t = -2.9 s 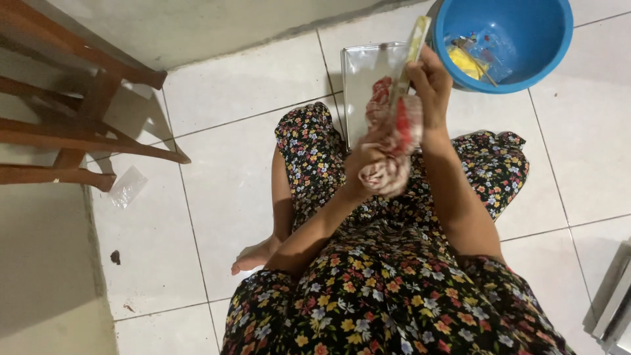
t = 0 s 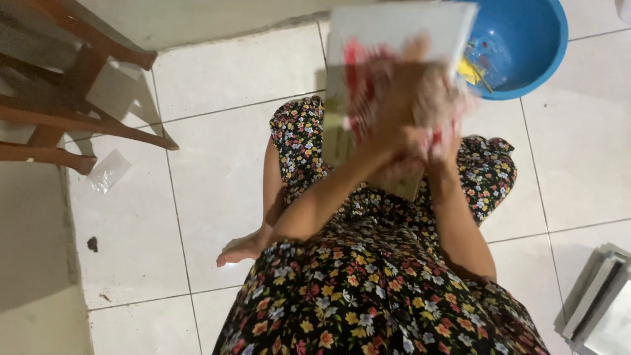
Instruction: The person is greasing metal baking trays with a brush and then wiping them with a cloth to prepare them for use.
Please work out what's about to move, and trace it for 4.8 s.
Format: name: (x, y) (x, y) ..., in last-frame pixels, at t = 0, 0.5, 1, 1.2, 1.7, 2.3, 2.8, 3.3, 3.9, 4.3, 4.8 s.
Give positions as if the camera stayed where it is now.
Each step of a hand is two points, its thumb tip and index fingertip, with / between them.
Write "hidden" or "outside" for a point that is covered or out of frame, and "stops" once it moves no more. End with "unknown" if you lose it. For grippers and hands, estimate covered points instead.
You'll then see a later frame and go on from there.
rectangular metal baking tray: (392, 99) (468, 72) (391, 100) (419, 103) (422, 101) (389, 101) (465, 95) (383, 121) (335, 147) (335, 173) (333, 163)
red and white checked cloth: (404, 99) (404, 123) (412, 86) (358, 52) (352, 72) (322, 112) (324, 154) (361, 178) stops
wooden-handled pastry brush: (476, 73) (476, 73) (476, 73) (476, 73) (476, 73) (476, 73) (476, 73) (476, 73) (476, 73) (514, 48) (525, 40)
left hand: (427, 93)/(434, 80) (420, 114)/(414, 117) (419, 70)/(429, 89) (383, 39)/(359, 16) (371, 82)/(370, 64) (332, 101)/(312, 85) (347, 158)/(338, 122) (344, 122)/(334, 120) (301, 142)/(294, 131) (307, 154)/(305, 136) (305, 151)/(304, 132)
right hand: (414, 129)/(432, 103) (526, 95)/(499, 80) (460, 109)/(433, 123) (481, 109)/(456, 119) (488, 104)/(460, 107) (443, 111)/(425, 132) (517, 104)/(495, 130) (348, 154)/(343, 138) (501, 87)/(500, 80) (491, 97)/(494, 69) (509, 73)/(504, 65)

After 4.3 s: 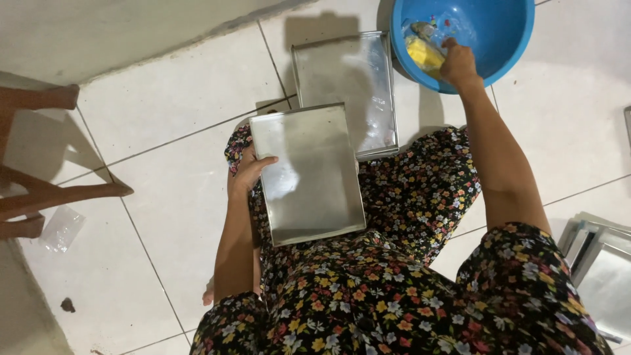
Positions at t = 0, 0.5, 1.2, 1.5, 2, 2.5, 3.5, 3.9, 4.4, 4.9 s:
rectangular metal baking tray: (308, 175) (303, 165) (335, 137) (336, 129) (344, 113) (345, 112) (347, 119) (345, 111) (352, 112) (356, 108)
wooden-handled pastry brush: (439, 43) (438, 44) (305, 119) (297, 106) (283, 90) (289, 83) (320, 86) (361, 67) (400, 53) (425, 56)
left hand: (275, 161)/(270, 142) (272, 158)/(268, 139) (306, 137)/(292, 115) (325, 132)/(297, 110) (313, 100)/(298, 94) (306, 102)/(296, 90) (333, 122)/(322, 105) (320, 111)/(321, 118) (324, 111)/(318, 98) (328, 102)/(314, 93)
right hand: (445, 73)/(444, 45) (458, 48)/(452, 41) (400, 103)/(386, 90) (338, 119)/(326, 103) (329, 117)/(319, 94) (323, 108)/(323, 103) (333, 121)/(333, 119) (362, 110)/(361, 101) (395, 107)/(395, 94) (400, 111)/(399, 96)

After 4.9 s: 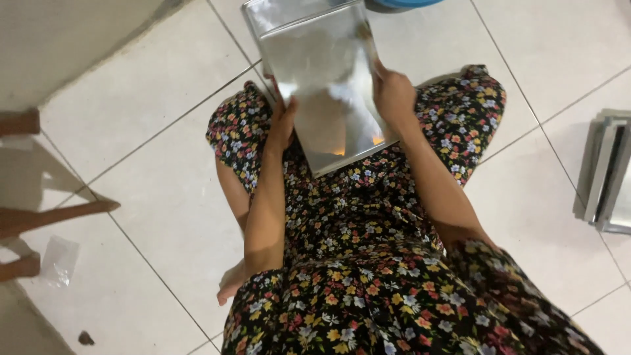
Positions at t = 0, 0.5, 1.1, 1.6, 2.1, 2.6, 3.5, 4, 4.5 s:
rectangular metal baking tray: (330, 89) (331, 96) (357, 88) (363, 98) (366, 96) (363, 93) (377, 87) (381, 91) (388, 93)
wooden-handled pastry brush: (373, 55) (362, 62) (332, 159) (337, 73) (347, 57) (339, 82) (360, 119) (377, 41) (407, 30)
left hand: (298, 91)/(283, 82) (306, 100)/(284, 79) (306, 91)/(298, 74) (318, 89)/(316, 75) (330, 99)/(316, 71) (319, 101)/(313, 75) (338, 91)/(335, 62) (342, 88)/(342, 62) (349, 80)/(352, 55)
right hand: (378, 80)/(374, 63) (368, 91)/(368, 86) (348, 173)/(335, 157) (350, 101)/(343, 79) (355, 91)/(353, 93) (354, 106)/(347, 89) (370, 137)/(368, 141) (392, 72)/(381, 54) (417, 54)/(407, 53)

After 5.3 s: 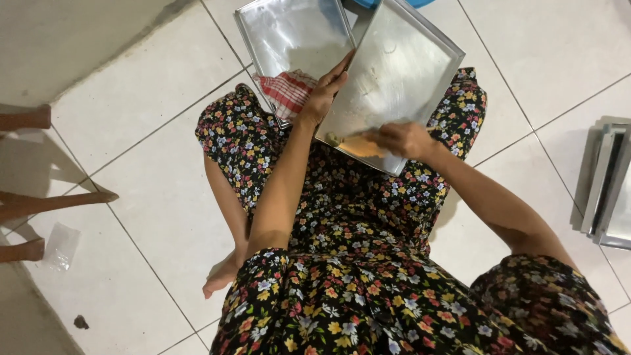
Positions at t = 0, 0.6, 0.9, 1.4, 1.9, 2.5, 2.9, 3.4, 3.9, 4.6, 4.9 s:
wooden-handled pastry brush: (355, 137) (389, 88) (369, 127) (369, 131) (353, 139) (355, 145) (393, 86) (409, 26) (434, 50) (446, 52) (375, 79)
left hand: (350, 73)/(354, 51) (347, 78)/(351, 54) (349, 76)/(354, 52) (345, 77)/(350, 52) (345, 77)/(350, 53) (349, 77)/(354, 55) (350, 78)/(354, 55) (357, 92)/(355, 60) (352, 91)/(347, 57) (348, 95)/(341, 66) (345, 93)/(339, 66)
right hand: (377, 127)/(376, 128) (402, 105)/(398, 98) (385, 122)/(385, 123) (397, 126)/(393, 127) (368, 130)/(373, 134) (376, 143)/(375, 144) (397, 92)/(398, 98) (414, 48)/(408, 46) (448, 72)/(440, 56) (457, 74)/(452, 57) (395, 102)/(388, 86)

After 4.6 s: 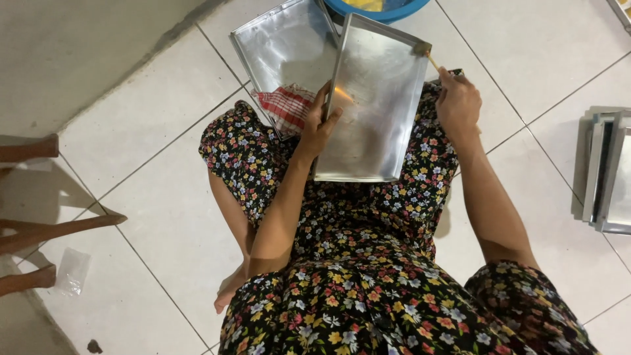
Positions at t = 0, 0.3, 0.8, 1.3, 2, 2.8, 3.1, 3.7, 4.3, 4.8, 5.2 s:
rectangular metal baking tray: (372, 101) (372, 101) (369, 104) (367, 102) (373, 102) (379, 101) (380, 97) (381, 100) (370, 95) (361, 92) (361, 94)
wooden-handled pastry brush: (434, 64) (367, 93) (380, 91) (404, 68) (359, 78) (399, 51) (356, 161) (376, 120) (381, 88) (399, 55) (403, 43)
left hand: (341, 110)/(332, 82) (338, 108)/(331, 82) (340, 106)/(330, 78) (333, 104)/(329, 81) (337, 103)/(333, 79) (347, 100)/(346, 74) (343, 92)/(348, 72) (346, 89)/(351, 73) (362, 119)/(334, 114) (293, 87)/(287, 90) (290, 99)/(285, 85)
right hand: (446, 85)/(440, 68) (387, 114)/(379, 99) (399, 114)/(389, 95) (413, 96)/(403, 78) (378, 97)/(369, 81) (407, 77)/(407, 72) (371, 160)/(369, 160) (392, 125)/(395, 138) (387, 111)/(385, 102) (407, 80)/(427, 62) (403, 73)/(398, 67)

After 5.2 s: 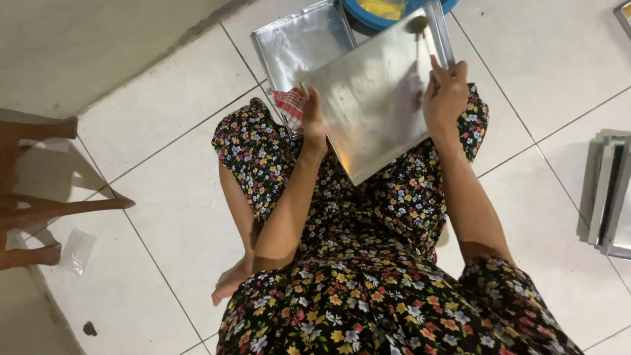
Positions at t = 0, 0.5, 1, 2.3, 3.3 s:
rectangular metal baking tray: (381, 95) (385, 98) (392, 99) (396, 89) (387, 87)
wooden-handled pastry brush: (428, 47) (446, 65) (449, 79) (359, 108) (360, 111)
left hand: (310, 93)/(306, 80) (320, 86)/(318, 81) (339, 92)/(335, 78) (335, 82)/(323, 66) (314, 73)/(326, 73)
right hand: (425, 77)/(421, 70) (440, 93)/(437, 84) (445, 99)/(446, 88) (386, 117)/(382, 117) (386, 132)/(385, 119)

